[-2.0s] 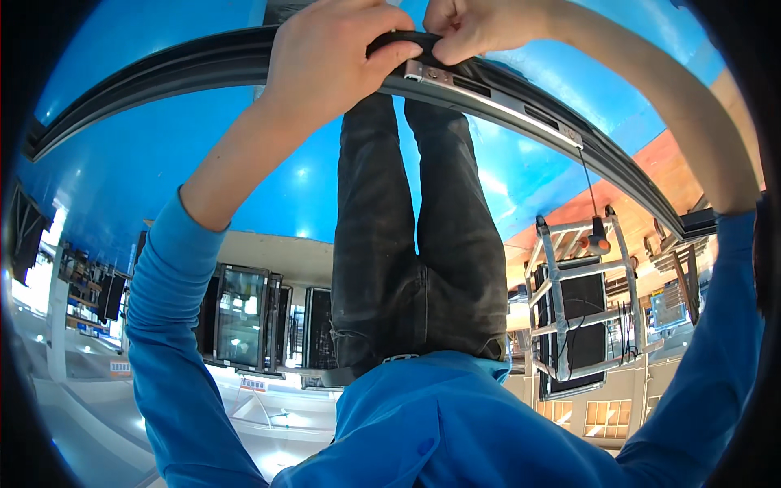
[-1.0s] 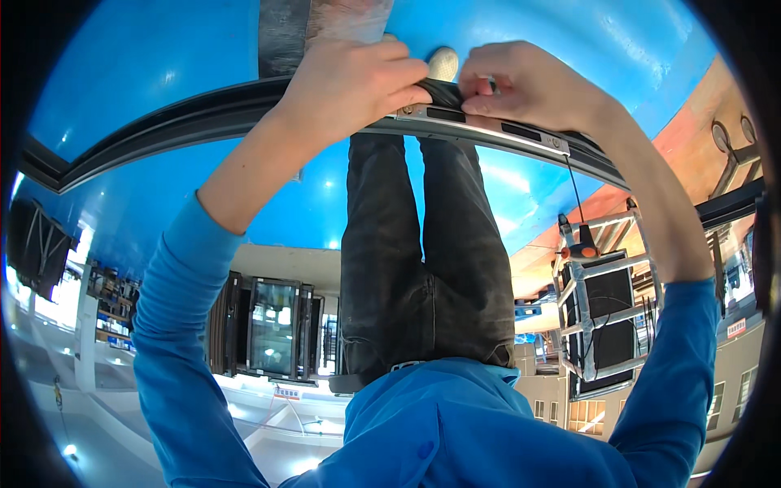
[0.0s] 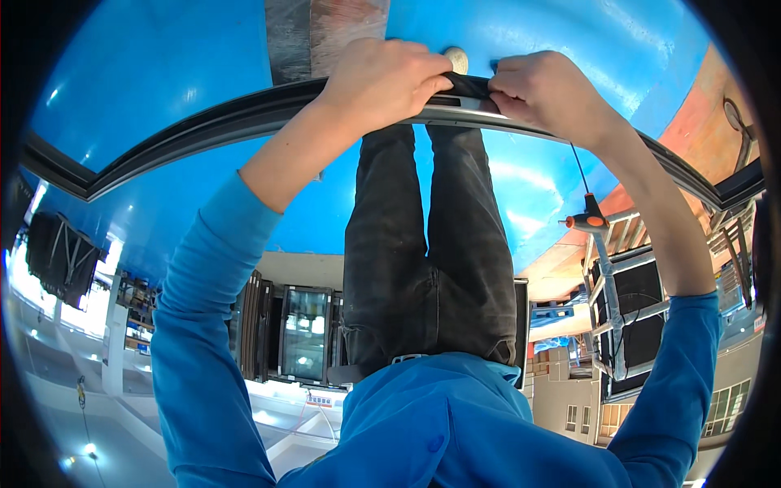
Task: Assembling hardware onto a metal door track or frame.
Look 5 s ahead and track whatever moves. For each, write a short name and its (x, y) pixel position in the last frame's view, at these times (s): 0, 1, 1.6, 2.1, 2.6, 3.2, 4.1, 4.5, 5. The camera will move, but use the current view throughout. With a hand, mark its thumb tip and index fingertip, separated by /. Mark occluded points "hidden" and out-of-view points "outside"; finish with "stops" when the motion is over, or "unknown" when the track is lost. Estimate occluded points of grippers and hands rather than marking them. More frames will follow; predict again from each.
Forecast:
black rubber seal strip: (470, 84) (487, 85) (506, 90) (516, 91) (522, 95) (523, 95) (538, 94) stops
left hand: (438, 77)/(437, 68) (463, 80)/(461, 71) (481, 83)/(469, 76) (489, 82)/(485, 74) (496, 86)/(490, 79) (500, 83)/(503, 72) (516, 89)/(518, 84) (519, 88)/(521, 82) (515, 90)/(512, 79)
right hand: (505, 97)/(516, 92) (513, 93)/(522, 91) (534, 99)/(537, 97) (542, 96)/(544, 93) (547, 98)/(551, 100) (549, 107)/(553, 104) (557, 102)/(563, 107) (561, 99)/(556, 97) (563, 144)/(555, 121)

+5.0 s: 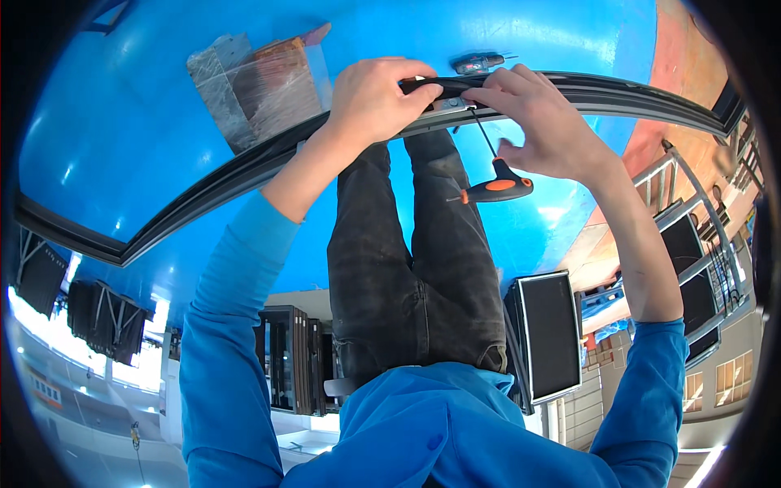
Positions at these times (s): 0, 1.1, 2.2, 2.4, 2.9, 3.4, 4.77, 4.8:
orange and black T-handle hex key: (503, 184) (477, 185) (517, 155) (537, 145) (505, 121) (486, 107) (514, 98) (513, 95)
black rubber seal strip: (449, 84) (425, 111) stops
left hand: (429, 87)/(426, 77) (425, 134)/(442, 101) (455, 116)/(451, 84) (425, 142)/(421, 108) (318, 145)/(310, 124) (315, 141)/(306, 124) (327, 133)/(312, 114) (324, 131)/(312, 113)
right hand: (499, 120)/(478, 100) (448, 216)/(454, 164) (488, 121)/(469, 94) (487, 104)/(475, 88) (474, 105)/(463, 79) (471, 93)/(456, 69) (479, 93)/(470, 65) (478, 92)/(467, 65)

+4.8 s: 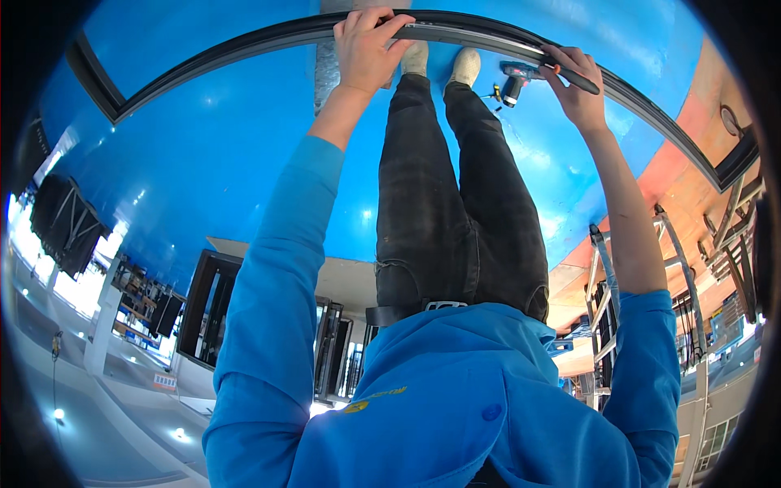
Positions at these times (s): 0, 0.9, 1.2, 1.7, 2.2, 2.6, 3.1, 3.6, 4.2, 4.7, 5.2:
orange and black T-handle hex key: (574, 77) (569, 73) (563, 71) (554, 69) (555, 83) (565, 87) (588, 87) (583, 94) (576, 88) (575, 101) (571, 96)
left hand: (414, 42)/(413, 22) (413, 42)/(414, 19) (411, 37)/(415, 20) (406, 41)/(409, 22) (500, 59)/(510, 42) (497, 55)/(510, 44) (506, 59)/(513, 54) (505, 60)/(512, 57) (499, 66)/(513, 51) stops
right hand: (543, 70)/(544, 48) (541, 66)/(544, 44) (536, 63)/(539, 41) (533, 61)/(534, 40) (535, 73)/(537, 48) (577, 107)/(575, 61) (597, 95)/(599, 72) (571, 117)/(575, 108) (585, 106)/(595, 94) (581, 114)/(588, 95) (578, 95)/(586, 65)

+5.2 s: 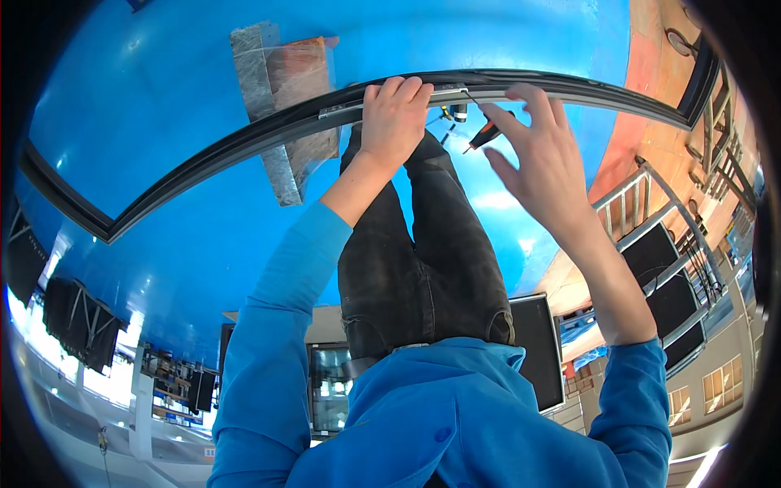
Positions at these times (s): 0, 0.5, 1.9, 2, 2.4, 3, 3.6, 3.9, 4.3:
orange and black T-handle hex key: (488, 131) (487, 111) hidden hidden (494, 118) (507, 114) (399, 133) (379, 130) (362, 123)
left hand: (427, 107)/(431, 89) (421, 109)/(427, 87) (405, 118)/(418, 91) (408, 115)/(419, 90) (428, 102)/(434, 91) (431, 102)/(437, 89) (337, 130)/(335, 111) (341, 127)/(340, 105) (345, 122)/(343, 101)
right hand: (496, 124)/(494, 90) (504, 91)/(509, 85) (483, 104)/(476, 99) (483, 106)/(473, 101) (494, 135)/(487, 94) (503, 119)/(504, 92) (394, 144)/(382, 129) (372, 140)/(362, 127) (359, 128)/(348, 119)

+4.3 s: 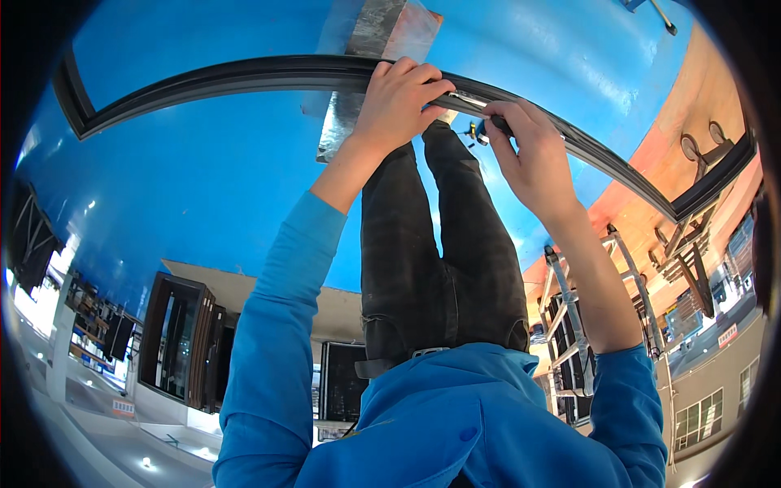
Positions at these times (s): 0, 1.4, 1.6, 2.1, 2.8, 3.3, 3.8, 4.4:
orange and black T-handle hex key: (499, 124) hidden (467, 128) (447, 132) (475, 131) (442, 142) (485, 110) hidden
left hand: (438, 106)/(451, 87) (442, 103)/(453, 86) (443, 104)/(453, 86) (430, 114)/(445, 91) (420, 108)/(439, 89) (418, 107)/(435, 88) (420, 108)/(429, 87) (422, 105)/(428, 87)
right hand: (493, 127)/(488, 114) (470, 133)/(483, 130) (466, 130)/(481, 114) (440, 124)/(464, 83) (451, 141)/(459, 107) (424, 159)/(428, 139) (446, 134)/(455, 95) (443, 142)/(444, 110)

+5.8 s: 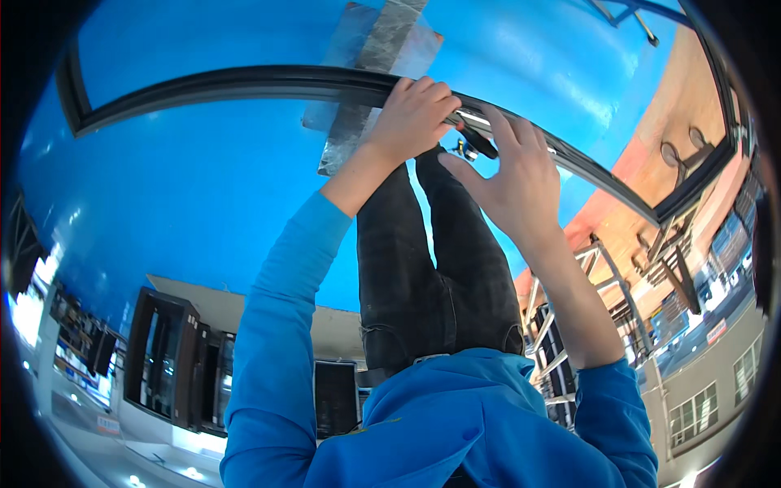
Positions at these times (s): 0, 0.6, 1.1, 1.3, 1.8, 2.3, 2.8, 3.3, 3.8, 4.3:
orange and black T-handle hex key: (477, 139) (507, 115) (476, 138) stops
yellow and black T-handle hex key: (459, 149) (459, 149) (470, 164) (474, 170) (487, 189) (573, 109) (548, 97) (545, 97) (534, 101) (546, 109)
left hand: (445, 121)/(455, 106) (432, 124)/(439, 105) (414, 125)/(399, 90) (411, 136)/(389, 95) (428, 179)/(421, 163) (507, 150)/(516, 169) (520, 169)/(521, 153) (517, 171)/(518, 150) (518, 167)/(521, 145) (471, 176)/(481, 163)
right hand: (471, 140)/(486, 112) (471, 124)/(480, 108) (452, 162)/(453, 160) (477, 172)/(469, 161) (500, 182)/(494, 176) (573, 111)/(576, 95) (553, 101)/(555, 86) (556, 100)/(556, 85) (553, 102)/(551, 85) (562, 123)/(558, 104)

